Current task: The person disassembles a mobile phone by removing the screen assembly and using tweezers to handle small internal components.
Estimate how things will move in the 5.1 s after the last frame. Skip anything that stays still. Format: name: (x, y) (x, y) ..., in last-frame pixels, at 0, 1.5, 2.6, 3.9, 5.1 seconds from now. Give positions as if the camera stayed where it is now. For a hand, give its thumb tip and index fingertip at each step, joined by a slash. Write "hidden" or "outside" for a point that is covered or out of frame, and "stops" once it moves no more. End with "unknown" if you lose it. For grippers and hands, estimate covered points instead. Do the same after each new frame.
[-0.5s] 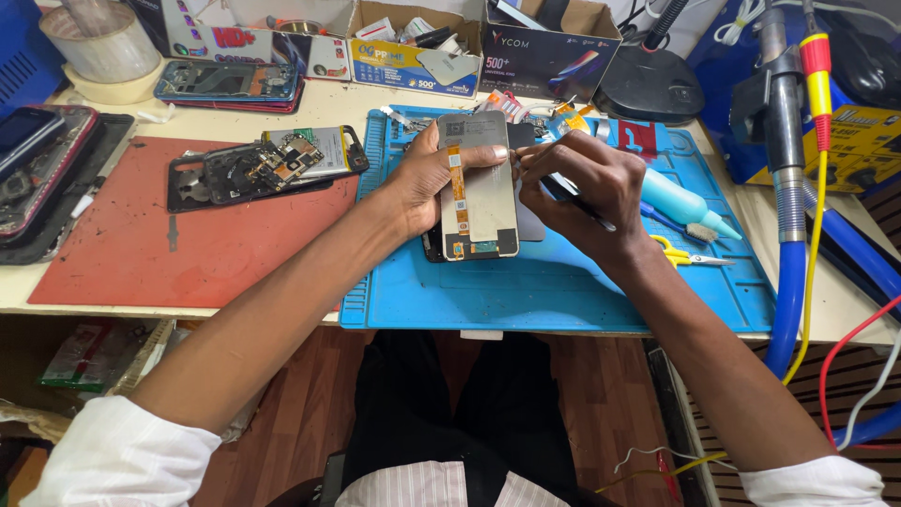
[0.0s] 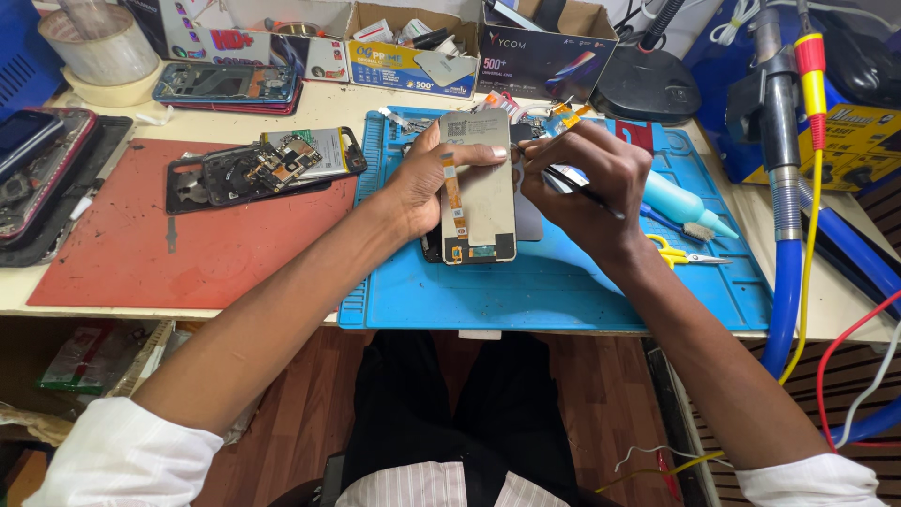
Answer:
black tweezers: (566, 182) (575, 192) (575, 196) (577, 198) (571, 204)
right hand: (525, 167)/(533, 162) (531, 185)/(538, 178) (527, 191)/(535, 191) stops

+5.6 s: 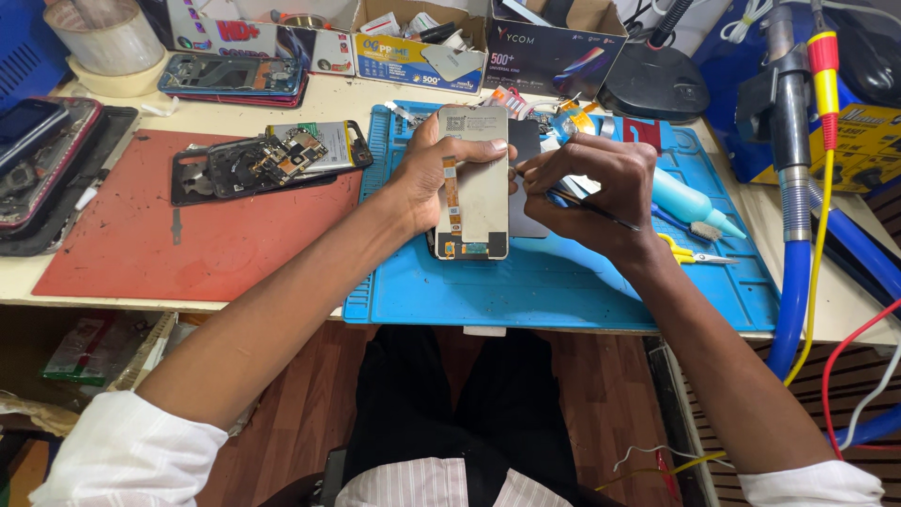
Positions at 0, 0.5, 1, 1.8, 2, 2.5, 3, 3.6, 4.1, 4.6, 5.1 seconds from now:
silver-backed phone screen assembly: (472, 183) (472, 182) (468, 174) (464, 171) (464, 172) (463, 163) (490, 156) (527, 130) (559, 108) (527, 172) (517, 198)
black tweezers: (577, 203) (577, 197) (579, 201) (588, 202) (587, 204) (633, 174) (530, 166) (570, 140) (589, 120) (573, 130) (599, 112)
left hand: (499, 150)/(489, 120) (500, 152)/(493, 125) (492, 138)/(476, 114) (489, 133)/(472, 112) (487, 133)/(471, 110) (462, 103)/(479, 104) (464, 86)/(498, 89) (508, 135)/(508, 110) (518, 160)/(524, 138) (523, 158)/(524, 153) (526, 147)/(527, 164)
right hand: (531, 194)/(539, 188) (531, 184)/(535, 179) (528, 194)/(537, 190) (533, 210)/(551, 209) (537, 218)/(548, 214) (566, 178)/(558, 163) (508, 205)/(517, 164) (539, 143)/(540, 147) (537, 161)/(544, 142) (546, 144)/(547, 125) (558, 126)/(553, 133)

